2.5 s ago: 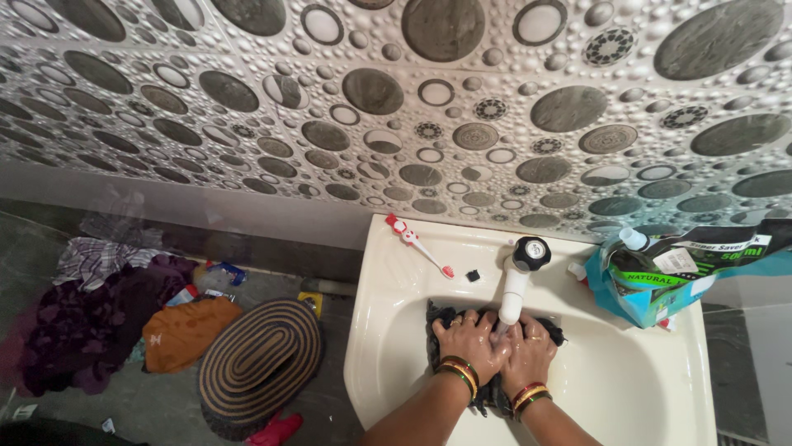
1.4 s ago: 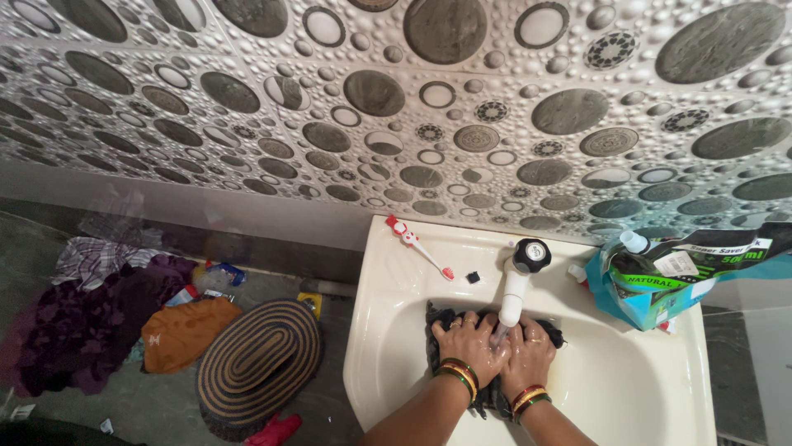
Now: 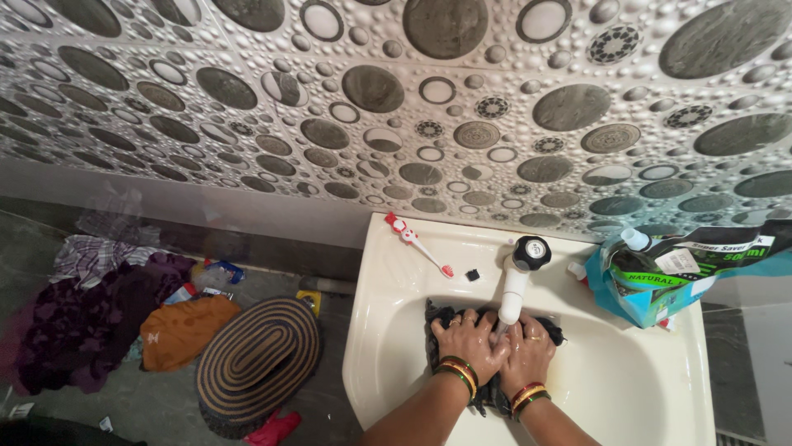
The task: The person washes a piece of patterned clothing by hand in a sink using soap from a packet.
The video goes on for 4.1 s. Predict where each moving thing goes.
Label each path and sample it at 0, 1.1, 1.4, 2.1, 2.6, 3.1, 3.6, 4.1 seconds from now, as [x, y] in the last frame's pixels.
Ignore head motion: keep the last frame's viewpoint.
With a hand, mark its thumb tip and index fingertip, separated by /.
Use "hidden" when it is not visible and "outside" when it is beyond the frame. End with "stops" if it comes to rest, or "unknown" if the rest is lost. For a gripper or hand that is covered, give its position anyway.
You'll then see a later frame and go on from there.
left hand: [504, 341]/[491, 321] [504, 340]/[492, 317] [504, 340]/[493, 316] [504, 341]/[492, 317] [503, 338]/[492, 315] [498, 330]/[493, 317] [501, 332]/[491, 316] [497, 326]/[492, 316]

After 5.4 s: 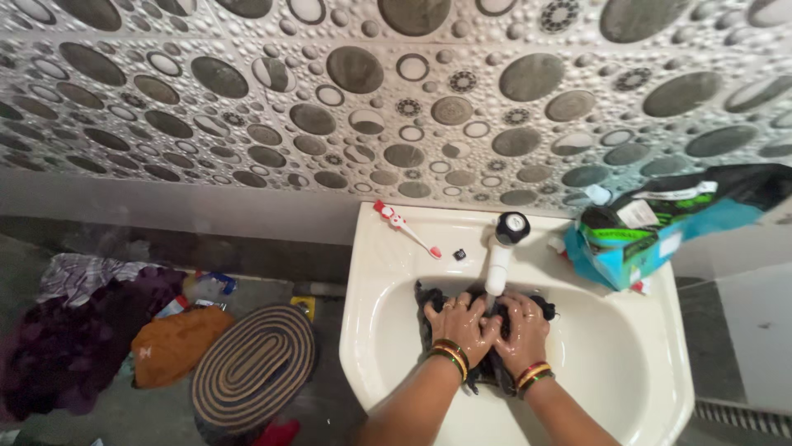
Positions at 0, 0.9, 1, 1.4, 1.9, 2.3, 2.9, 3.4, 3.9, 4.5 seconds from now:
dark patterned garment: [489, 334] [484, 348] [474, 342] [493, 347] [492, 340] [495, 351] [498, 351] [495, 348] [492, 349] [504, 356]
left hand: [496, 320]/[483, 302] [469, 406]/[474, 331] [477, 395]/[484, 333] [491, 388]/[473, 358] [473, 327]/[460, 305] [453, 380]/[450, 366] [479, 388]/[480, 319] [476, 387]/[476, 321] [478, 369]/[474, 319] [486, 390]/[477, 321]
right hand: [486, 322]/[501, 301] [502, 352]/[515, 309] [480, 378]/[484, 326] [544, 338]/[586, 314] [544, 336]/[583, 306] [465, 352]/[459, 302] [511, 375]/[502, 341] [485, 375]/[493, 328] [494, 353]/[501, 318] [515, 402]/[525, 321]

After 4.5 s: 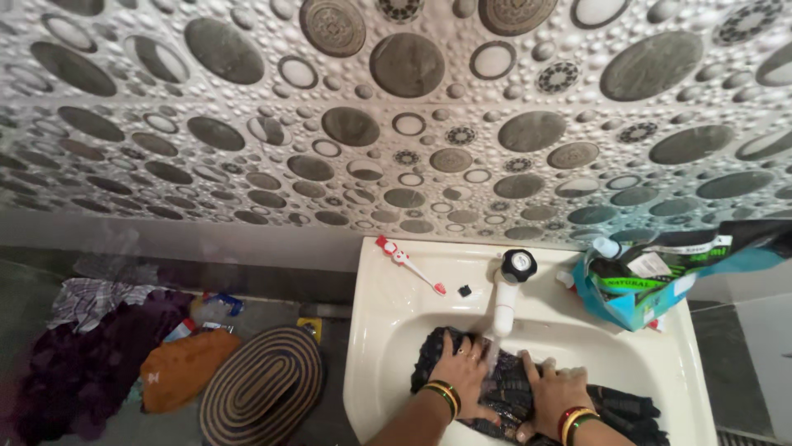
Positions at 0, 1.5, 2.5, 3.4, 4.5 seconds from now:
dark patterned garment: [510, 390] [545, 366] [515, 358] [480, 352] [449, 355]
left hand: [492, 426]/[482, 351] [507, 399]/[490, 320] [462, 354]/[447, 318] [435, 369]/[418, 349] [417, 391]/[408, 351]
right hand: [522, 442]/[531, 353] [586, 375]/[576, 348] [543, 361]/[558, 334] [494, 353]/[508, 324] [479, 349]/[496, 322]

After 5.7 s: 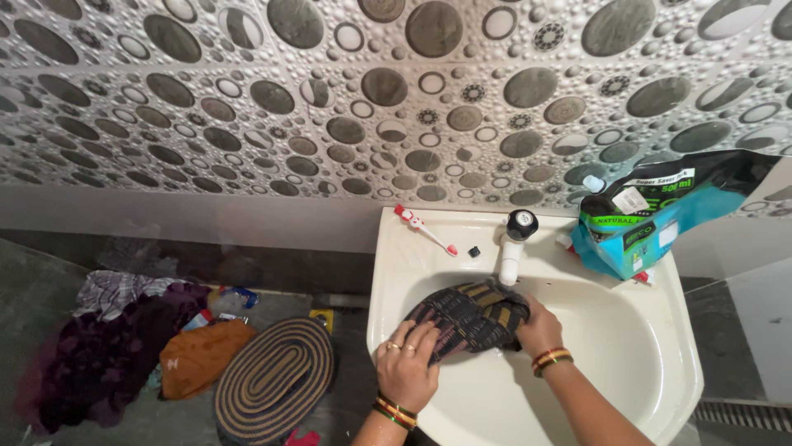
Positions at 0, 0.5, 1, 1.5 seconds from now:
dark patterned garment: [468, 320] [516, 329] [510, 328] [507, 329]
left hand: [431, 361]/[435, 330] [524, 368]/[490, 285] [503, 329]/[478, 280] [512, 331]/[480, 283]
right hand: [514, 314]/[519, 293] [568, 349]/[568, 317] [541, 335]/[554, 325] [502, 324]/[528, 277]

